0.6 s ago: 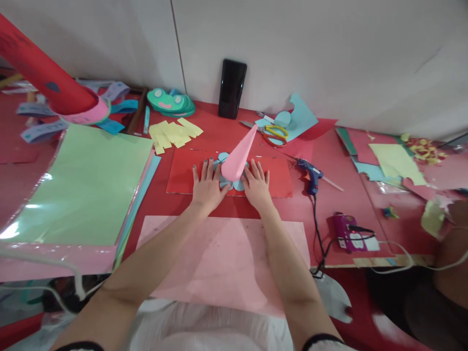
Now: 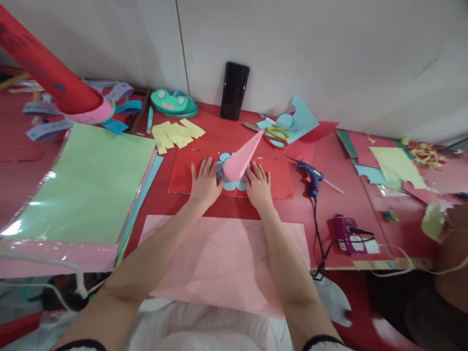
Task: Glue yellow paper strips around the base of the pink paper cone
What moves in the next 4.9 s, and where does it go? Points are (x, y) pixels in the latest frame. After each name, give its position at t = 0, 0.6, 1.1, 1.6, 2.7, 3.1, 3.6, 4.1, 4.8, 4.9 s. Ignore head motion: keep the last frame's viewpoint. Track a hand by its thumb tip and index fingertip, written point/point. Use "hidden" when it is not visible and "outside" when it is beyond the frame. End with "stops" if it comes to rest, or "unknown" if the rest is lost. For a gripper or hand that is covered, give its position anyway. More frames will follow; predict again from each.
left hand: (220, 177)/(219, 162) (219, 170)/(223, 170) (218, 168)/(224, 172) (203, 162)/(208, 165) (209, 161)/(209, 167) (207, 157)/(212, 159) (211, 152)/(217, 152) (220, 173)/(227, 164) (224, 174)/(225, 161) (224, 174)/(225, 161)
right hand: (246, 176)/(243, 165) (250, 177)/(243, 170) (249, 177)/(242, 169) (250, 177)/(243, 170) (249, 177)/(243, 170) (249, 177)/(243, 170) (249, 177)/(243, 170) (250, 176)/(242, 168) (257, 170)/(252, 162) (255, 171)/(251, 162)

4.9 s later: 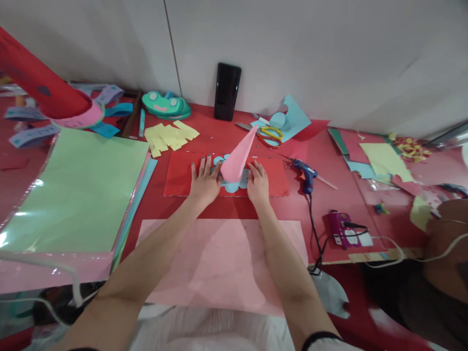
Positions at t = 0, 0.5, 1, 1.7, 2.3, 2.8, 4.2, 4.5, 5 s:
pink paper cone with blue flower base: (236, 161) (237, 162) (236, 162) (237, 162) (233, 160) (227, 157) (225, 154) (223, 153) (221, 154)
left hand: (220, 176)/(220, 162) (218, 178)/(218, 163) (219, 177)/(219, 163) (219, 178)/(217, 164) (211, 171)/(211, 156) (218, 176)/(210, 160) (206, 168)/(208, 155) (220, 166)/(215, 153) (221, 167)/(211, 153)
right hand: (251, 171)/(247, 163) (243, 175)/(239, 166) (243, 176)/(240, 168) (245, 172)/(246, 162) (244, 172)/(239, 164) (236, 174)/(237, 178) (233, 176)/(233, 167) (235, 176)/(230, 169) (232, 178)/(229, 171)

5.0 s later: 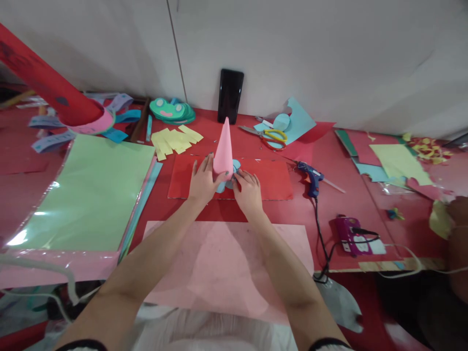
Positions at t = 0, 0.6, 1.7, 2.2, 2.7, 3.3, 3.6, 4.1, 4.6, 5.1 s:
pink paper cone with blue flower base: (224, 157) (220, 148) (227, 152) (229, 155) stops
left hand: (223, 170)/(215, 155) (214, 168)/(208, 154) (218, 176)/(211, 162) (217, 178)/(213, 163) (219, 179)/(213, 163) (219, 178)/(214, 163) (216, 176)/(216, 163) (223, 181)/(214, 166) (218, 179)/(214, 165) (218, 178)/(214, 165)

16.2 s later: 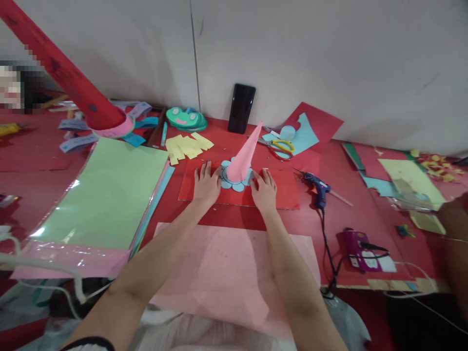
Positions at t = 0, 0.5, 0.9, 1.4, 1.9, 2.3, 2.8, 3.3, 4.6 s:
pink paper cone with blue flower base: (241, 162) (241, 163) (242, 161) (241, 161) (241, 160) (239, 160) (236, 159) (225, 160) (230, 157)
colored paper stack in plastic sleeve: (102, 200) (102, 200) (103, 200) (97, 207) stops
left hand: (218, 177)/(219, 166) (219, 177)/(215, 165) (195, 165)/(190, 152) (191, 165)/(170, 154) (223, 177)/(222, 161) (218, 176)/(219, 163) (225, 178)/(222, 159) (227, 177)/(214, 153) (217, 176)/(213, 154)
right hand: (251, 181)/(252, 171) (252, 181)/(253, 172) (252, 180)/(253, 171) (252, 179)/(254, 169) (251, 180)/(252, 170) (248, 183)/(249, 173) (243, 188)/(240, 180) (230, 198)/(221, 194) (238, 189)/(234, 182)

